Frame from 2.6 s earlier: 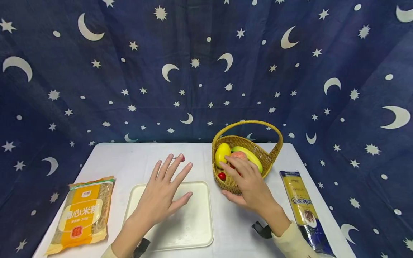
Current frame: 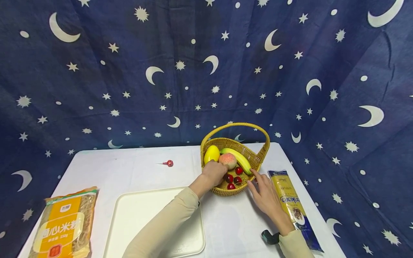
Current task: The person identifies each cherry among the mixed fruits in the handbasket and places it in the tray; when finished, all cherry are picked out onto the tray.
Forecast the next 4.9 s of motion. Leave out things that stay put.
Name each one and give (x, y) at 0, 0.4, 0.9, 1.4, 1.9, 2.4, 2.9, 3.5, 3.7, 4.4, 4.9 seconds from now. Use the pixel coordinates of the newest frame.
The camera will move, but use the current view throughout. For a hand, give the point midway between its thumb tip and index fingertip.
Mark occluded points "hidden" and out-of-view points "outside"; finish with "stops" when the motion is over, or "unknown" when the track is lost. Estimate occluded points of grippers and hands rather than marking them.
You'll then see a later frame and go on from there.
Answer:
dark red cherry: hidden hidden hidden (223, 169) (200, 172) (152, 183) (122, 199) (123, 214) (123, 214) hidden hidden
left hand: (225, 176) (224, 177) (224, 175) (224, 171) (203, 173) (155, 182) (126, 201) (127, 218) (128, 218) (137, 198) (173, 182)

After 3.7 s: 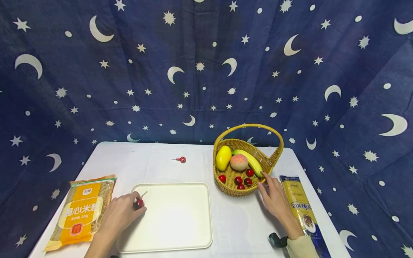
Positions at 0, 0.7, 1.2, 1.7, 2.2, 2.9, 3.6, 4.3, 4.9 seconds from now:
left hand: (142, 207) (153, 190) (187, 177) (213, 177) (236, 174) (232, 179) (229, 179) (233, 181) (237, 182)

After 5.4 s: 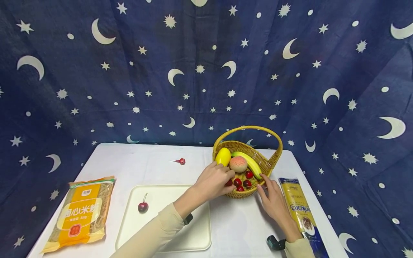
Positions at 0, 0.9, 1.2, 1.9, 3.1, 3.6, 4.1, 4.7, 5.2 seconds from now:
red cherry: (229, 183) (194, 182) (182, 186) (170, 195) (167, 201) (168, 200) hidden hidden (167, 201)
left hand: (233, 183) (199, 183) (187, 187) (174, 197) (172, 204) (172, 202) (181, 193) (212, 181) (226, 179)

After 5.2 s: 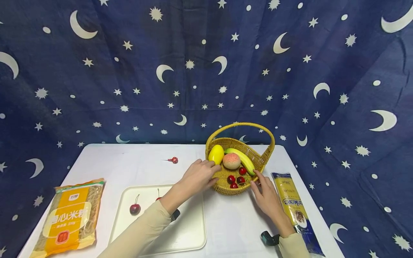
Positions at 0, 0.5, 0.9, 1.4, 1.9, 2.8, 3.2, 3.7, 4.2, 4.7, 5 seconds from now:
dark red cherry: (231, 179) (231, 179) hidden hidden hidden hidden hidden (225, 187) (203, 191) (186, 193) (183, 194)
left hand: (220, 177) (234, 175) (236, 178) (237, 179) (236, 180) (234, 179) (232, 178) (229, 189) (207, 193) (189, 195) (186, 197)

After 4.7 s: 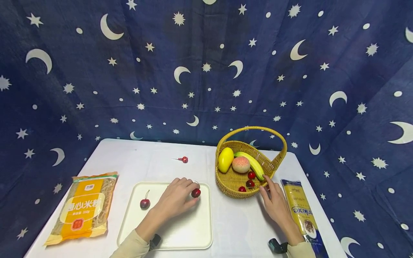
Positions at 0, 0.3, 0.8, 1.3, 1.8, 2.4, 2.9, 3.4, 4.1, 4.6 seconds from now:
left hand: (199, 195) (195, 196) (192, 200) (197, 196) (218, 184) (246, 177) (253, 172) (257, 175) (256, 180) unknown

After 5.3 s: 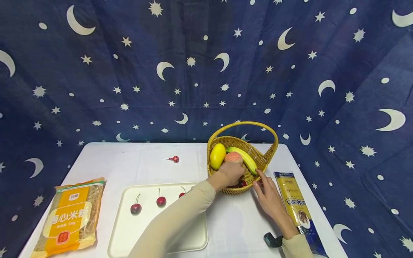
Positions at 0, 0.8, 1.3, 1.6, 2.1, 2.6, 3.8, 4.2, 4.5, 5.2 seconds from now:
red cherry: hidden (238, 170) (203, 173) (179, 187) (135, 210) (123, 230) (126, 238) stops
left hand: (240, 179) (238, 172) (206, 176) (181, 190) (139, 213) (127, 234) (138, 228) (158, 209) (170, 199) (218, 179)

